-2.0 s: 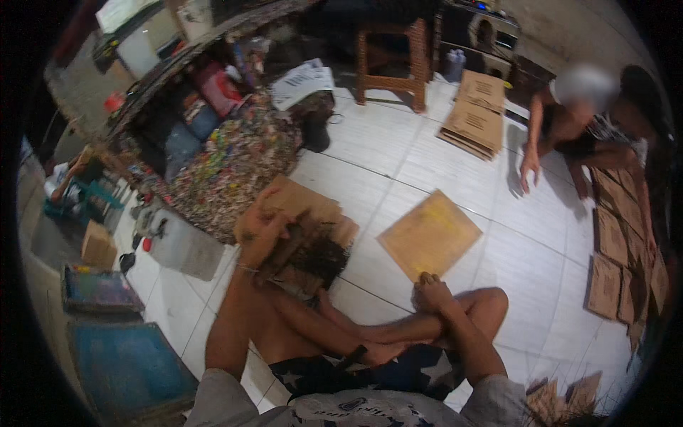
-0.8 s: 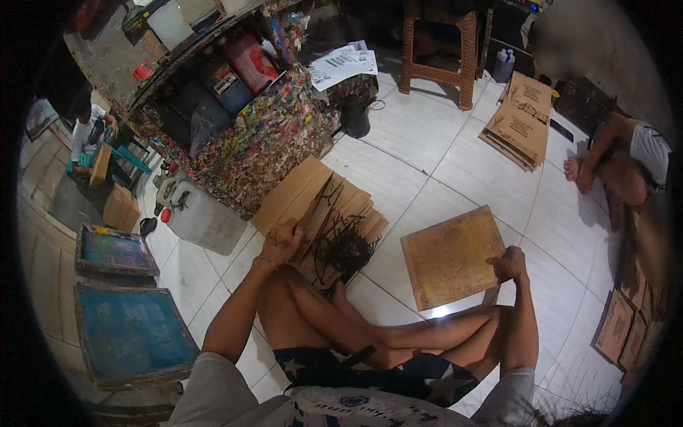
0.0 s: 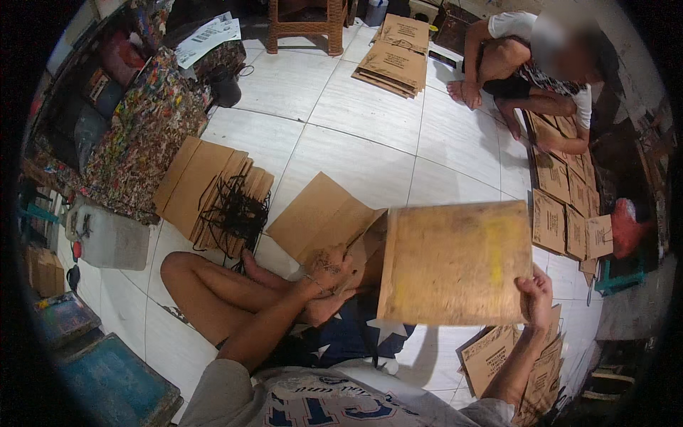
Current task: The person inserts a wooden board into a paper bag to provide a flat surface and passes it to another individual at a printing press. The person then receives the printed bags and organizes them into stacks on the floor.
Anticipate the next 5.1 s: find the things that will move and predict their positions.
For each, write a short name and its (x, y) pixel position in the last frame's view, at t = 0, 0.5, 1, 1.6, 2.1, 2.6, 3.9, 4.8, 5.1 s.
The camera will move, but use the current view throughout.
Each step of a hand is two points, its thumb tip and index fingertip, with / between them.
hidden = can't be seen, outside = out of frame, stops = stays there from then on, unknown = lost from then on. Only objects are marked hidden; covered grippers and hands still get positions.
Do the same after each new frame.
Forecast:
wooden board with yellow paint stripe: (457, 264) (429, 261) (411, 265) (416, 241) (420, 212) (396, 196) hidden hidden hidden
brown paper bag with black handles: (322, 224) (317, 232) (320, 237) (341, 232) (326, 227) (310, 219) (213, 124) outside outside
left hand: (349, 256)/(343, 254) (351, 271)/(347, 267) (359, 276)/(356, 271) (305, 226)/(288, 209) (276, 236)/(284, 231) (266, 236)/(265, 217) (148, 187)/(154, 175) (228, 225)/(208, 202) (227, 224)/(207, 201)
right hand: (521, 279)/(518, 259) (485, 273)/(482, 261) (440, 293)/(441, 280) (404, 274)/(405, 261) (417, 236)/(409, 231) (397, 218)/(399, 200) (280, 144)/(277, 130) outside outside

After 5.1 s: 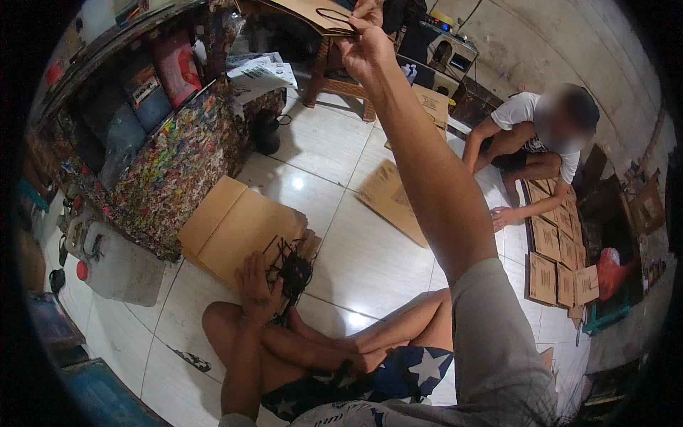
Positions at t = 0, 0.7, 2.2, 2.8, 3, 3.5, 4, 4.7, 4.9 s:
worn wooden board with dark smudges: hidden hidden (426, 220) (411, 257) (393, 265) (391, 244) (422, 306) (395, 285) (394, 298)
brown paper bag with black handles: (304, 13) outside stops
brown paper bag with black handles: (237, 233) (237, 233) (238, 242) (222, 238) (222, 234) (228, 235) (269, 259) (280, 257) (297, 274)
left hand: (280, 281)/(260, 255) (256, 264)/(251, 257) (258, 296)/(245, 266) (257, 284)/(245, 275) (246, 278)/(244, 282) (268, 273)/(258, 271) (301, 282)/(291, 281) (315, 294)/(317, 282) (347, 308)/(344, 300)
right hand: (361, 15)/(357, 12) (363, 293)/(362, 291) (291, 291)/(286, 292) (373, 294)/(378, 285) (414, 266)/(425, 257) (430, 244)/(433, 244) (486, 295)/(478, 283) (454, 290)/(450, 280) (405, 305)/(401, 295)

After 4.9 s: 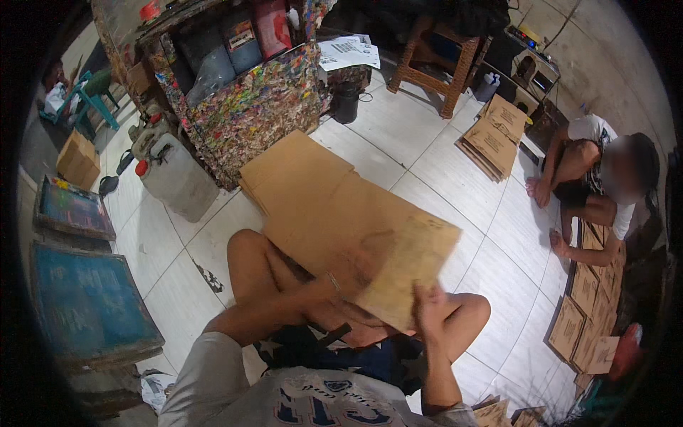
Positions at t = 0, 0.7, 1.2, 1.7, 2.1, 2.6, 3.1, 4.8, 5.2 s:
worn wooden board with dark smudges: (411, 267) (483, 301) (480, 301) hidden hidden hidden hidden hidden hidden
brown paper bag with black handles: (336, 233) (418, 265) (403, 281) (395, 273) (399, 272) (403, 192) (415, 45) hidden hidden
brown paper bag with black handles: (288, 173) (288, 173) (288, 173) (288, 173) (288, 173) (288, 173) (288, 173) (310, 190) (305, 194)
left hand: (367, 269)/(367, 261) (391, 250)/(370, 213) (360, 261)/(365, 256) (347, 264)/(354, 256) (349, 282)/(347, 263) (326, 209)/(346, 199) (307, 262)/(324, 266) (337, 230)/(337, 220) (341, 260)/(339, 238)
right hand: (421, 282)/(421, 272) (476, 318)/(475, 311) (483, 309)/(488, 294) (457, 296)/(467, 275) (457, 296)/(469, 280) (471, 238)/(486, 215) (469, 85)/(478, 77) (366, 271)/(361, 267) (330, 236)/(325, 230)

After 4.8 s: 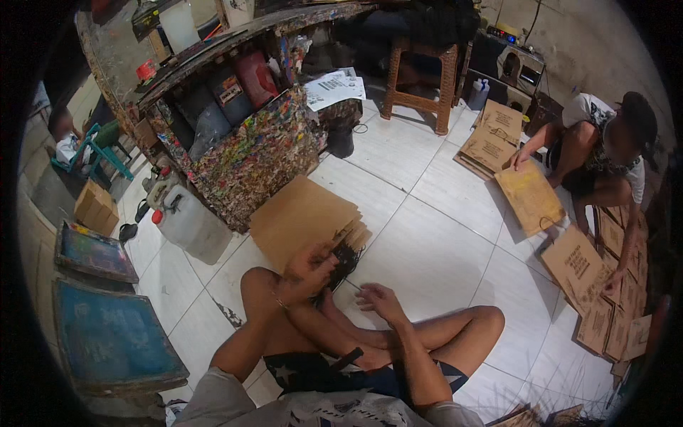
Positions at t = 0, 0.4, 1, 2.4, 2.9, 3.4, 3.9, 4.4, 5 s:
wooden board with yellow paint stripe: (529, 195) (529, 195) (452, 237) (405, 304) (413, 288) (432, 299) (430, 300) (434, 290) (494, 305)
brown paper bag with black handles: (301, 222) (300, 227) (305, 224) (304, 229) (322, 251) (347, 264) (348, 261) (373, 265) (414, 295)
left hand: (328, 257)/(329, 247) (335, 285)/(332, 264) (317, 275)/(295, 248) (323, 271)/(319, 271) (343, 293)/(349, 283) (396, 307)/(400, 300) (375, 295)/(369, 285) (407, 321)/(405, 307) (369, 283)/(373, 276)
right hand: (370, 295)/(366, 292) (330, 265)/(326, 260) (446, 267)/(456, 265) (458, 326)/(462, 295) (464, 314)/(472, 295) (451, 331)/(464, 311) (454, 335)/(465, 315) (423, 318)/(436, 299) (479, 331)/(488, 311)

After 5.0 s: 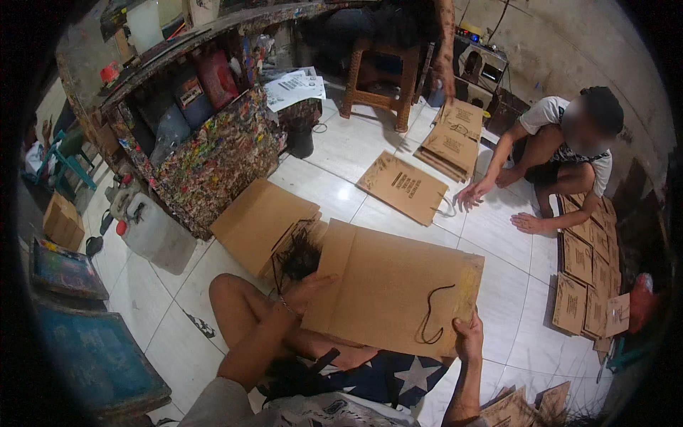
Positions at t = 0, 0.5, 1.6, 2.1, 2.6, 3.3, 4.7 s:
wooden board with yellow paint stripe: (465, 294) (446, 288) hidden hidden hidden hidden hidden
worn wooden board with dark smudges: hidden hidden hidden hidden hidden (441, 253) (398, 268)
brown paper bag with black handles: (384, 290) (360, 303) (345, 149) (326, 42) outside stops
brown paper bag with black handles: (261, 222) (261, 222) (261, 222) (261, 222) (261, 222) (264, 225) (279, 227)
left hand: (337, 281)/(341, 274) (322, 303)/(325, 291) (279, 184)/(287, 175) (304, 255)/(313, 255) (290, 260)/(276, 246) (269, 262)/(265, 249) (256, 236)/(263, 237)
right hand: (453, 320)/(459, 300) (443, 310)/(449, 295) (404, 158)/(408, 148) (380, 62)/(382, 60) (393, 285)/(396, 283) (402, 272)/(413, 262) (432, 275)/(455, 264)

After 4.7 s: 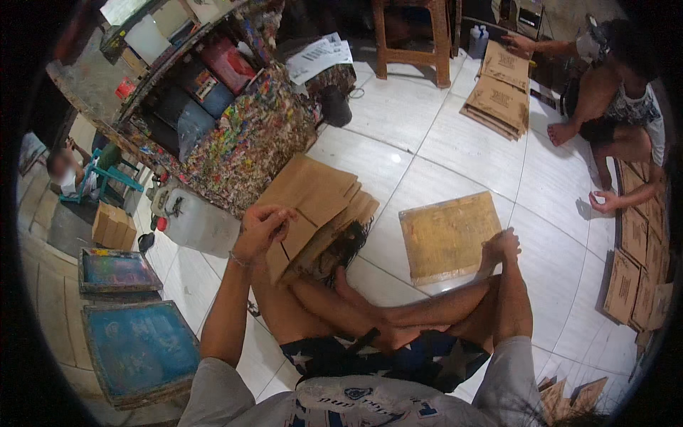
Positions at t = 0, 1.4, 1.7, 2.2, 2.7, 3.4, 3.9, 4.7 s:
worn wooden board with dark smudges: (451, 237) (419, 266) (420, 268) (409, 238) (411, 241) (418, 244) (416, 252) (398, 245)
brown paper bag with black handles: (304, 208) (246, 223) (257, 222) (243, 225) (247, 230) (257, 231) (275, 233) (283, 242)
left hand: (285, 219)/(294, 218) (334, 240)/(329, 239) (339, 239)/(336, 236) (337, 241)/(332, 234) (338, 247)/(336, 243) (340, 249)/(342, 244) (342, 262)/(345, 244) (367, 263)/(362, 255)
right hand: (486, 246)/(511, 233) (483, 268)/(488, 262) (490, 269)/(496, 264) (477, 251)/(481, 247) (473, 255)/(473, 248) (488, 258)/(487, 255) (474, 273)/(475, 268) (395, 269)/(403, 260)

